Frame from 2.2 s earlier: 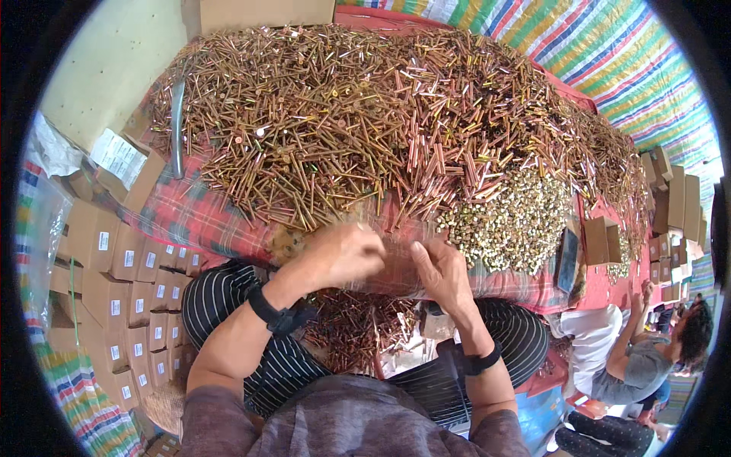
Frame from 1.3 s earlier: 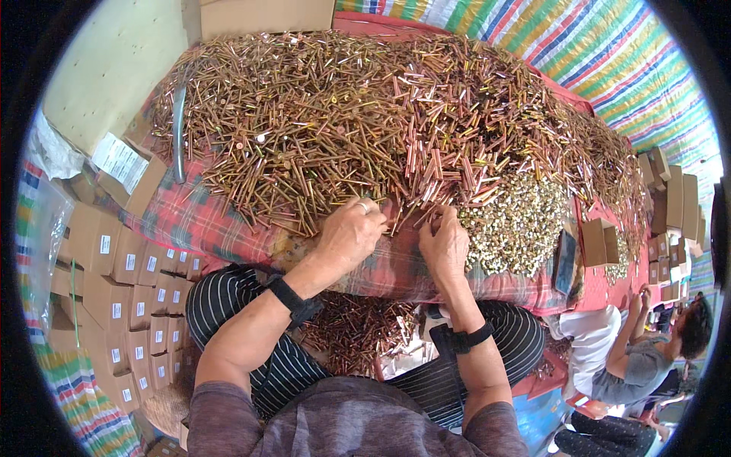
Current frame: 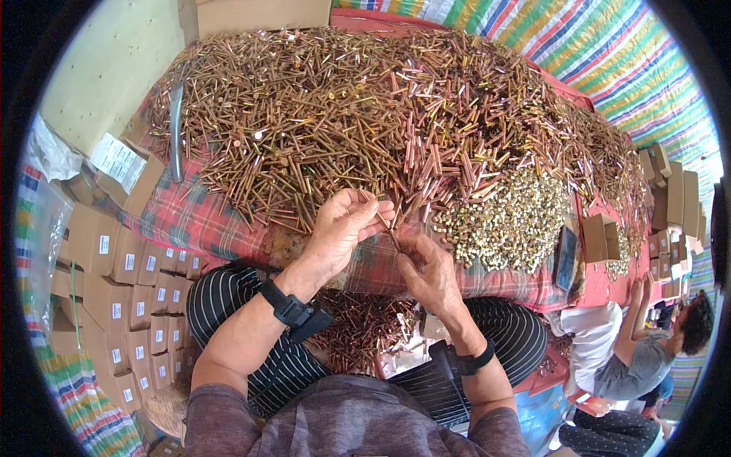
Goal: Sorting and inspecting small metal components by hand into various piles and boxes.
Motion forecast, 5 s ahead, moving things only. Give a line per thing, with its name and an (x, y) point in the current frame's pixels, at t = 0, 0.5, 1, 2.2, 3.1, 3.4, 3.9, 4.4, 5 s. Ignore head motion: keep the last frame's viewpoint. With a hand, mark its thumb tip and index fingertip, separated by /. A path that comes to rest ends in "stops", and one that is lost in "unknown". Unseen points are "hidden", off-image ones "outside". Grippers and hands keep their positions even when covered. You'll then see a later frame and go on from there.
brass bolt: (372, 209) (373, 211) (387, 243) (401, 238) (399, 245) (400, 246) hidden hidden hidden
left hand: (374, 200)/(374, 199) (374, 202)/(374, 202) (391, 235)/(392, 237) (396, 238)/(399, 235) (396, 247)/(397, 244) (397, 248)/(397, 244) (374, 236)/(376, 227) (375, 234)/(373, 232) (383, 228)/(382, 225)
right hand: (404, 259)/(402, 242) (404, 258)/(402, 244) (403, 254)/(405, 244) (412, 242)/(413, 230) (404, 249)/(405, 250) (407, 243)/(406, 248) (408, 223)/(421, 219) (404, 227)/(419, 210) (415, 222)/(419, 213)

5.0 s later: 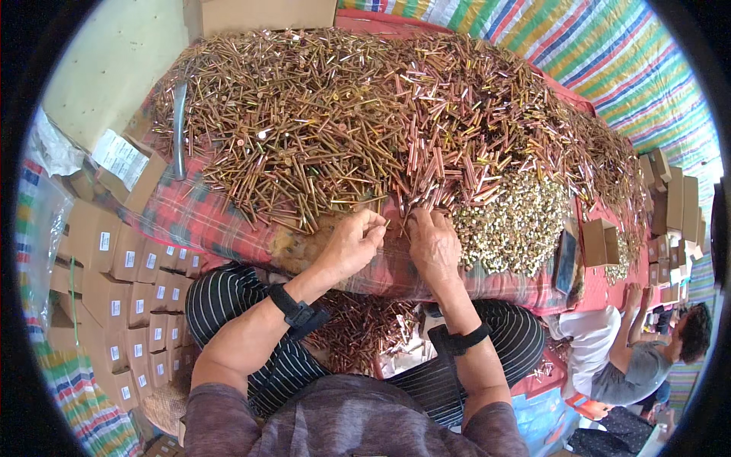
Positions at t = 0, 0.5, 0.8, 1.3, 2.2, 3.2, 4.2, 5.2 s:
brass bolt: (385, 225) (395, 229) (398, 228) (401, 237) (404, 236) (397, 243) (399, 245) hidden
left hand: (384, 230)/(383, 227) (391, 232)/(396, 229) (392, 233)/(396, 230) (392, 238)/(397, 235) (403, 240)/(406, 236) (388, 238)/(387, 239) (394, 245)/(389, 248) (375, 233)/(372, 224)
right hand: (416, 224)/(420, 215) (423, 230)/(425, 211) (421, 235)/(420, 221) (417, 244)/(411, 238) (409, 246)/(414, 231) (408, 245)/(407, 238) (407, 245)/(407, 250) (433, 235)/(437, 225)

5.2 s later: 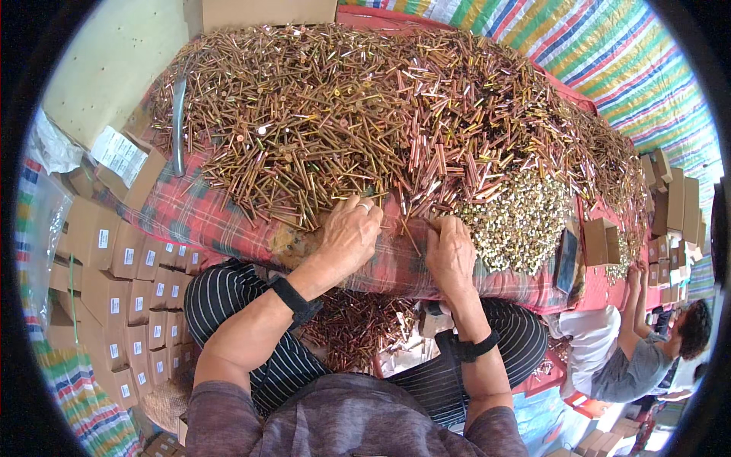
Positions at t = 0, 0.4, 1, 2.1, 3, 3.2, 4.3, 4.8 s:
brass bolt: hidden (410, 230) (411, 236) (398, 238) (401, 243) (400, 243) hidden hidden
left hand: (377, 230)/(374, 221) (400, 237)/(410, 231) (401, 241)/(412, 234) (389, 235)/(391, 238) (394, 245)/(394, 247) (395, 247)/(394, 247) (378, 214)/(380, 212) (376, 221)/(383, 218)
right hand: (435, 233)/(439, 223) (430, 229)/(440, 209) (433, 232)/(435, 222) (416, 243)/(415, 236) (410, 243)/(409, 249) (407, 245)/(410, 252) (403, 241)/(407, 233) (424, 218)/(421, 205)

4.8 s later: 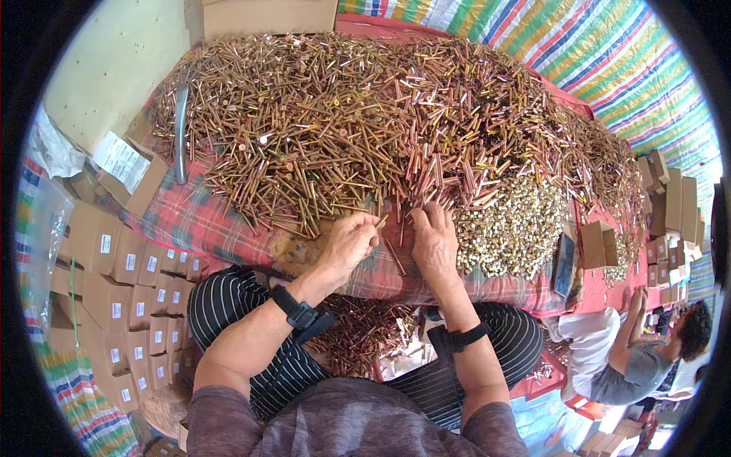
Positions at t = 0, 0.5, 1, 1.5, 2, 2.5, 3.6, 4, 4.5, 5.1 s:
brass bolt: (380, 222) (393, 221) (405, 233) (410, 243) (409, 246) (406, 245) (402, 246) (402, 249) stops
copper sleeve: hidden (412, 230) (414, 236) (434, 236) (431, 242) hidden hidden hidden hidden hidden
left hand: (375, 229)/(381, 225) (390, 227)/(393, 224) (399, 239)/(405, 235) (403, 249)/(411, 242) (399, 251)/(406, 246) (396, 247)/(402, 243) (394, 245)/(395, 245) (397, 247)/(397, 247) (398, 250)/(396, 250) (400, 254)/(399, 254)
right hand: (421, 225)/(418, 212) (426, 247)/(425, 238) (413, 254)/(415, 243) (429, 239)/(442, 223) (427, 244)/(437, 231) (425, 243)/(425, 239) (408, 251)/(407, 244) (409, 251)/(409, 246) (410, 254)/(413, 251) (412, 249)/(412, 257)

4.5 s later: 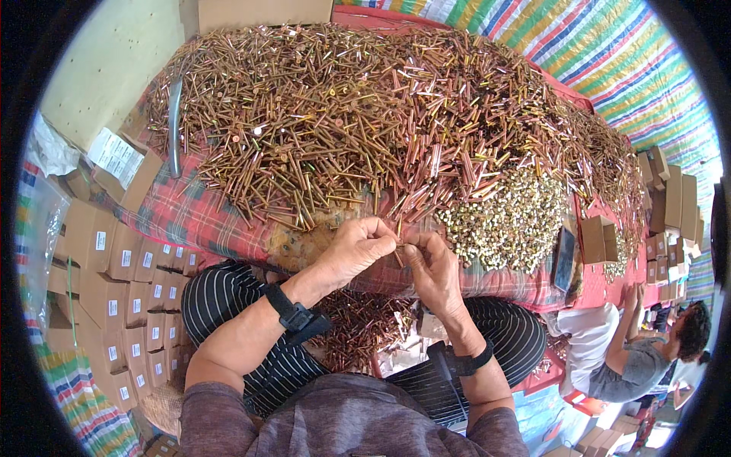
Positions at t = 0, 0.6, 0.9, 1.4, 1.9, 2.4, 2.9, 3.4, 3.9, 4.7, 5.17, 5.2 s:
brass bolt: hidden hidden hidden (348, 226) (368, 226) (388, 226) (402, 229) (407, 233) (399, 229) (399, 236) (400, 241) (399, 242)
left hand: (398, 243)/(395, 243) (399, 248)/(398, 247) (399, 247)/(398, 246) (405, 284)/(405, 276) (380, 250)/(374, 238) (383, 236)/(389, 224) (396, 232)/(402, 227) (402, 239)/(408, 233) (392, 231)/(396, 229) (392, 233)/(392, 234) (394, 238)/(393, 240) (394, 239)/(394, 241)
right hand: (410, 247)/(413, 244) (412, 242)/(412, 250) (406, 247)/(415, 256) (429, 227)/(435, 226) (420, 220)/(430, 216) (425, 220)/(444, 197) (422, 223)/(434, 203) (417, 235)/(419, 222) (436, 248)/(437, 240) (409, 239)/(406, 233) (407, 245)/(406, 241) (406, 245)/(407, 243)

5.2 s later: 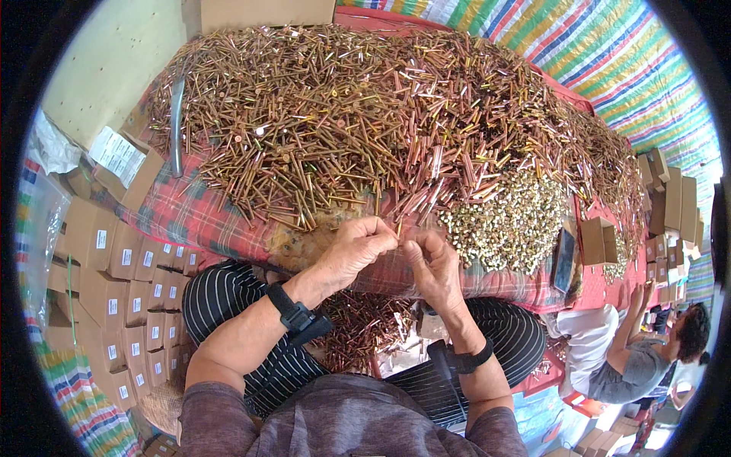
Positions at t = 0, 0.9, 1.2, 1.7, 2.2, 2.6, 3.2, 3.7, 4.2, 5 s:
brass bolt: hidden hidden hidden hidden (399, 216) (392, 225) (406, 240) (391, 250) (384, 242) (386, 243)
copper sleeve: hidden hidden hidden hidden hidden (419, 207) (425, 235) hidden hidden hidden
left hand: (395, 240)/(394, 242) (389, 252)/(386, 241) (366, 233)/(361, 224) (384, 218)/(380, 218) (398, 215)/(399, 220) (391, 223)/(393, 229) (396, 245)/(404, 241) (388, 247)/(392, 248) (376, 242)/(380, 243) (375, 241)/(378, 239)
right hand: (407, 246)/(407, 244) (447, 218)/(453, 217) (441, 206)/(452, 203) (441, 226)/(442, 217) (413, 216)/(429, 207) (417, 215)/(428, 202) (427, 234)/(431, 224) (399, 252)/(394, 249) (420, 239)/(421, 234) (397, 248)/(393, 240)

